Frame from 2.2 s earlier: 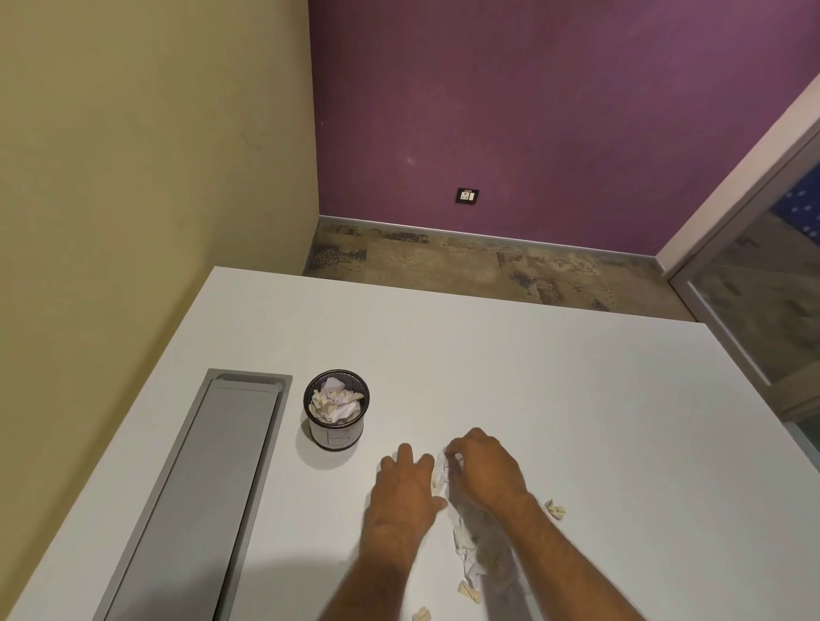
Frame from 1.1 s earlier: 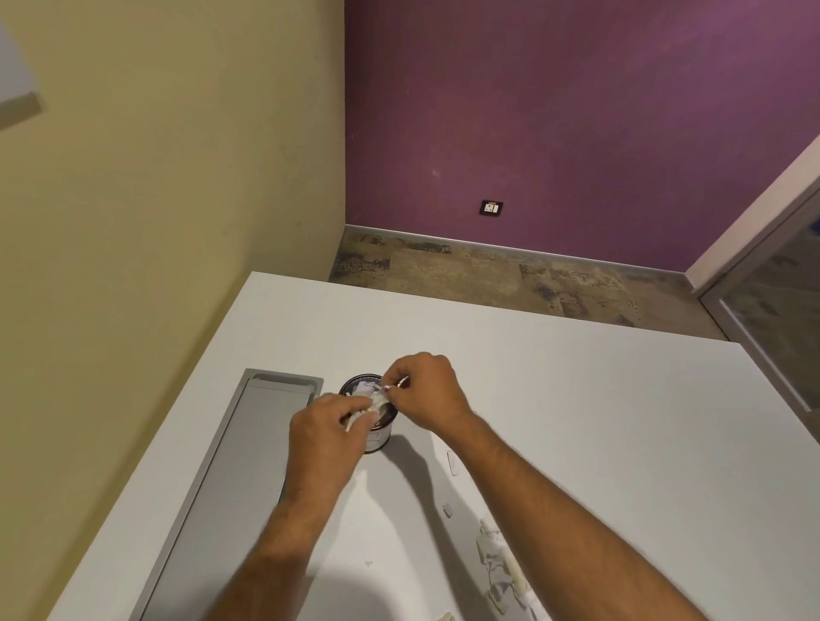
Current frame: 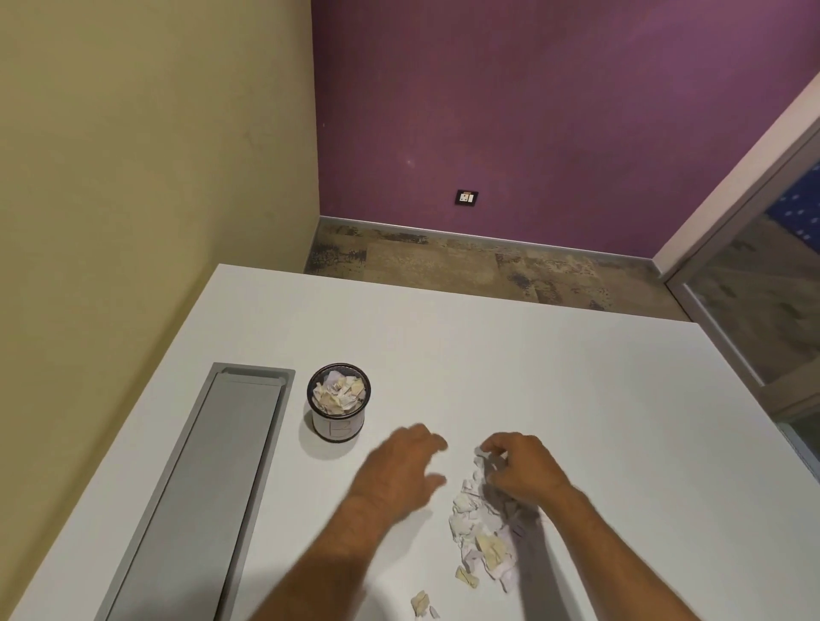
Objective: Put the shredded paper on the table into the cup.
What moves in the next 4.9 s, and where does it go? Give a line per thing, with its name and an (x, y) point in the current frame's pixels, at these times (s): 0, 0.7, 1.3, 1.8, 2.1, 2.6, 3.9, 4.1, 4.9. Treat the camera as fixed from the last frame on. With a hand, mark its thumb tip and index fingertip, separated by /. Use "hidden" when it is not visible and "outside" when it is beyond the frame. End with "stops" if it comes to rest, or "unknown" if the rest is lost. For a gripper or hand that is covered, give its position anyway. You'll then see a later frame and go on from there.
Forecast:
bunch of white paper shreds: (486, 461) (472, 479) (408, 403) (341, 378) hidden hidden hidden hidden hidden
bunch of white paper shreds: hidden hidden hidden hidden (454, 500) (454, 500) (480, 495) (482, 487) (349, 378)
left hand: (446, 481)/(447, 446) (440, 507)/(444, 510) (384, 411)/(385, 404) (330, 367)/(327, 360) (341, 373)/(342, 370) (428, 436)/(431, 412) (426, 497)/(432, 496) (425, 485)/(418, 493) (316, 366)/(319, 358)
right hand: (493, 481)/(479, 454) (482, 488)/(470, 485) (405, 407)/(413, 407) (353, 381)/(343, 375) (390, 374)/(368, 355) (491, 437)/(481, 423) (490, 492)/(491, 508) (493, 493)/(484, 503) (348, 388)/(338, 378)

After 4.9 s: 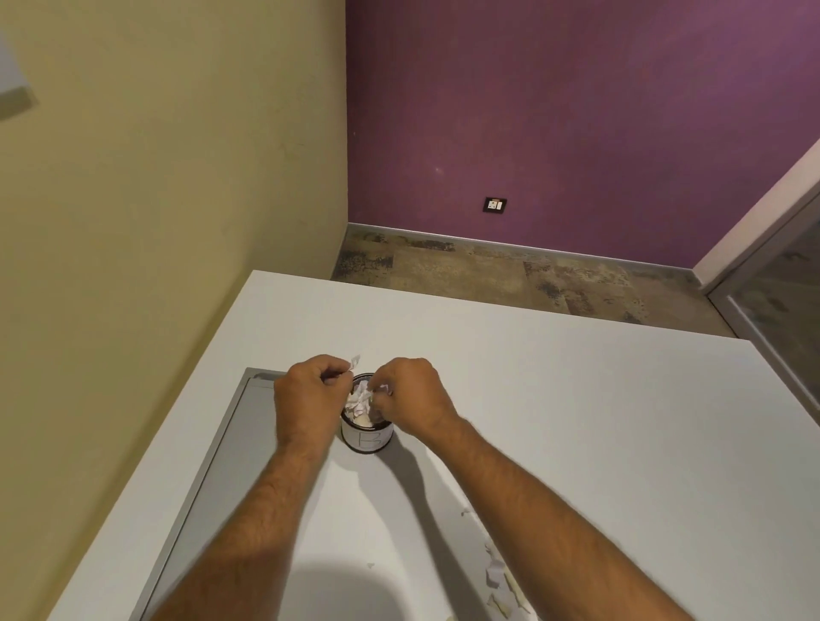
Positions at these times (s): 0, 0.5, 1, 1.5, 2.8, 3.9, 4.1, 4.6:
bunch of white paper shreds: (382, 391) (405, 394) (407, 388) (366, 401) hidden hidden hidden hidden
yellowish paper scrap: outside outside outside outside outside (480, 582) (473, 578) (423, 495)
bunch of white paper shreds: hidden hidden hidden hidden (512, 565) (501, 570) (504, 565) (478, 483)
left hand: (348, 376)/(352, 368) (374, 382)/(381, 380) (382, 404)/(383, 406) (347, 375)/(367, 372) (419, 562)/(389, 526) (488, 593)/(484, 577) (469, 600)/(489, 602) (429, 506)/(432, 498)
right hand: (379, 400)/(369, 388) (391, 406)/(388, 387) (389, 398)/(385, 390) (375, 409)/(368, 411) (487, 483)/(470, 468) (514, 567)/(499, 566) (508, 563)/(496, 560) (480, 488)/(478, 484)

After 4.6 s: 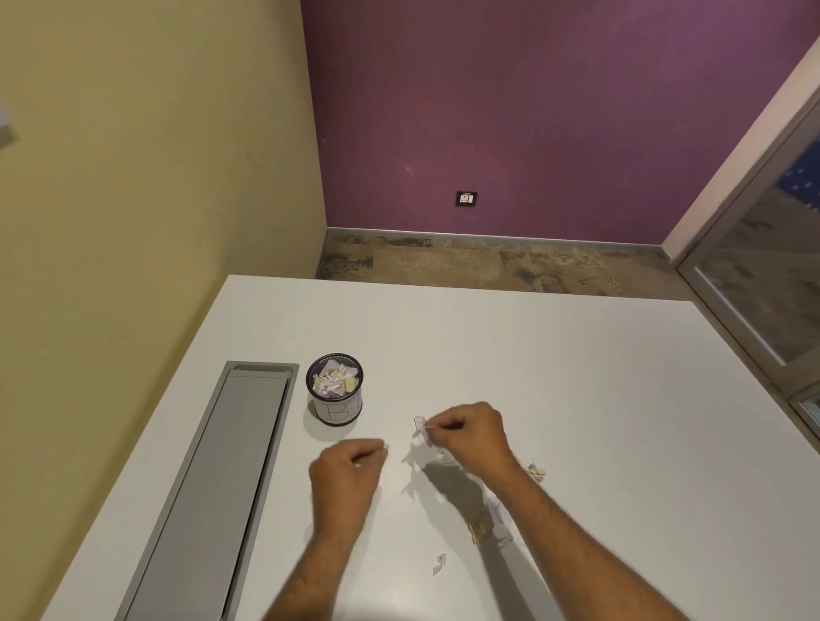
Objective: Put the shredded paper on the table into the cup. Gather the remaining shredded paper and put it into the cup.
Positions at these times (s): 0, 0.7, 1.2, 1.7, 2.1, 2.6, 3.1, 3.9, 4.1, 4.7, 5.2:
yellowish paper scrap: (383, 449) (323, 362) (328, 364) hidden hidden hidden hidden hidden hidden hidden hidden
bunch of white paper shreds: (424, 430) (343, 362) (346, 366) hidden hidden hidden hidden hidden hidden hidden hidden
large yellowish paper scrap: (480, 526) (480, 526) (480, 526) (480, 526) (487, 525) (472, 521) (436, 491) (337, 405) (329, 373) hidden hidden
pale purple paper scraps: (498, 517) (498, 517) (498, 517) (498, 517) (498, 520) (495, 512) (427, 409) (340, 377) (343, 382) hidden hidden
left hand: (386, 455)/(387, 447) (318, 363)/(326, 356) (316, 367)/(330, 357) (445, 472)/(440, 439) (496, 556)/(480, 506) (461, 514)/(461, 515) (426, 502)/(430, 503) (336, 406)/(332, 404) (323, 373)/(326, 371) (366, 374)/(365, 355) (444, 469)/(430, 426)
right hand: (428, 436)/(425, 432) (353, 363)/(342, 360) (365, 372)/(341, 349) (475, 436)/(462, 417) (513, 545)/(481, 499) (499, 516)/(484, 510) (409, 421)/(404, 407) (369, 372)/(349, 353) (406, 396)/(393, 376) (483, 438)/(488, 426) (438, 500)/(476, 440)

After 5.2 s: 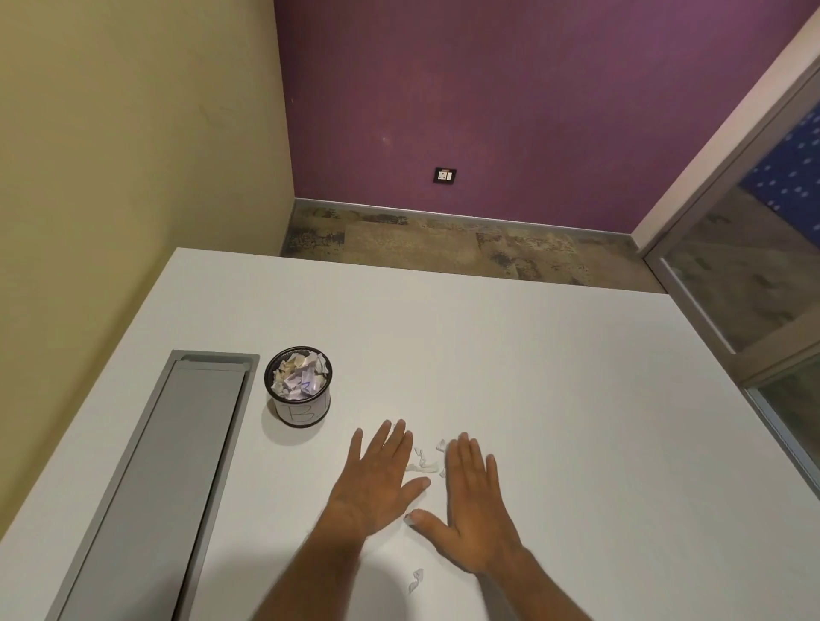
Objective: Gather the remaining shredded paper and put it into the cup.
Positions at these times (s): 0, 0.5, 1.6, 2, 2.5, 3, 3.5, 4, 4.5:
small clump of shredded paper: (425, 462) (398, 484) (384, 508) (391, 489) (392, 489) (392, 489) (400, 479) (292, 364) (294, 369)
yellowish crumpled paper shreds: (519, 476) (519, 476) (519, 476) (519, 476) (519, 476) (386, 489) (371, 494) (350, 493) (295, 471)
left hand: (423, 476)/(407, 427) (370, 512)/(364, 463) (428, 514)/(385, 430) (379, 516)/(361, 468) (390, 521)/(370, 452) (389, 491)/(387, 477) (373, 492)/(353, 514) (356, 490)/(346, 505) (302, 471)/(299, 461)
right hand: (416, 511)/(458, 443) (402, 546)/(435, 460) (367, 511)/(367, 451) (408, 530)/(445, 468) (399, 534)/(417, 457) (400, 490)/(394, 487) (412, 485)/(404, 483) (307, 367)/(300, 363) (300, 380)/(299, 373)

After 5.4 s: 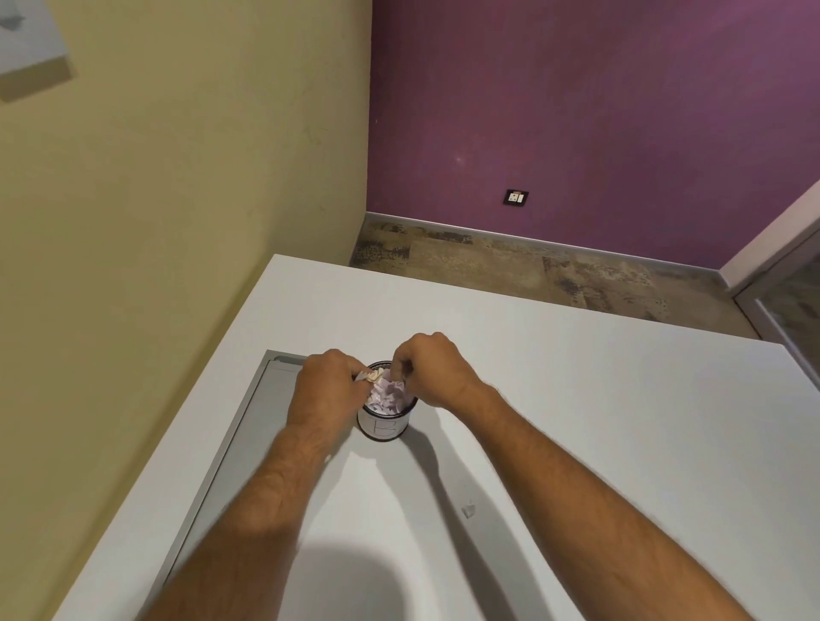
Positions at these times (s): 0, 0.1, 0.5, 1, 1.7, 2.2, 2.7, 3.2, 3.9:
yellowish crumpled paper shreds: (369, 375) (379, 377) (392, 388) (389, 389) hidden hidden hidden hidden hidden
tiny white paper scrap: (468, 510) (468, 510) (468, 510) (468, 510) (462, 526) (457, 539) (456, 397) (380, 387) hidden
left hand: (367, 381)/(370, 381) (368, 384)/(375, 380) (375, 394)/(391, 373) (433, 478)/(434, 446) (411, 560)/(377, 492) stops
right hand: (414, 383)/(396, 382) (431, 376)/(409, 375) (480, 449)/(460, 442) (483, 530)/(480, 530) (484, 519)/(469, 512) (472, 560)/(465, 568) (450, 400)/(453, 387) (402, 395)/(391, 391) (412, 390)/(386, 356)

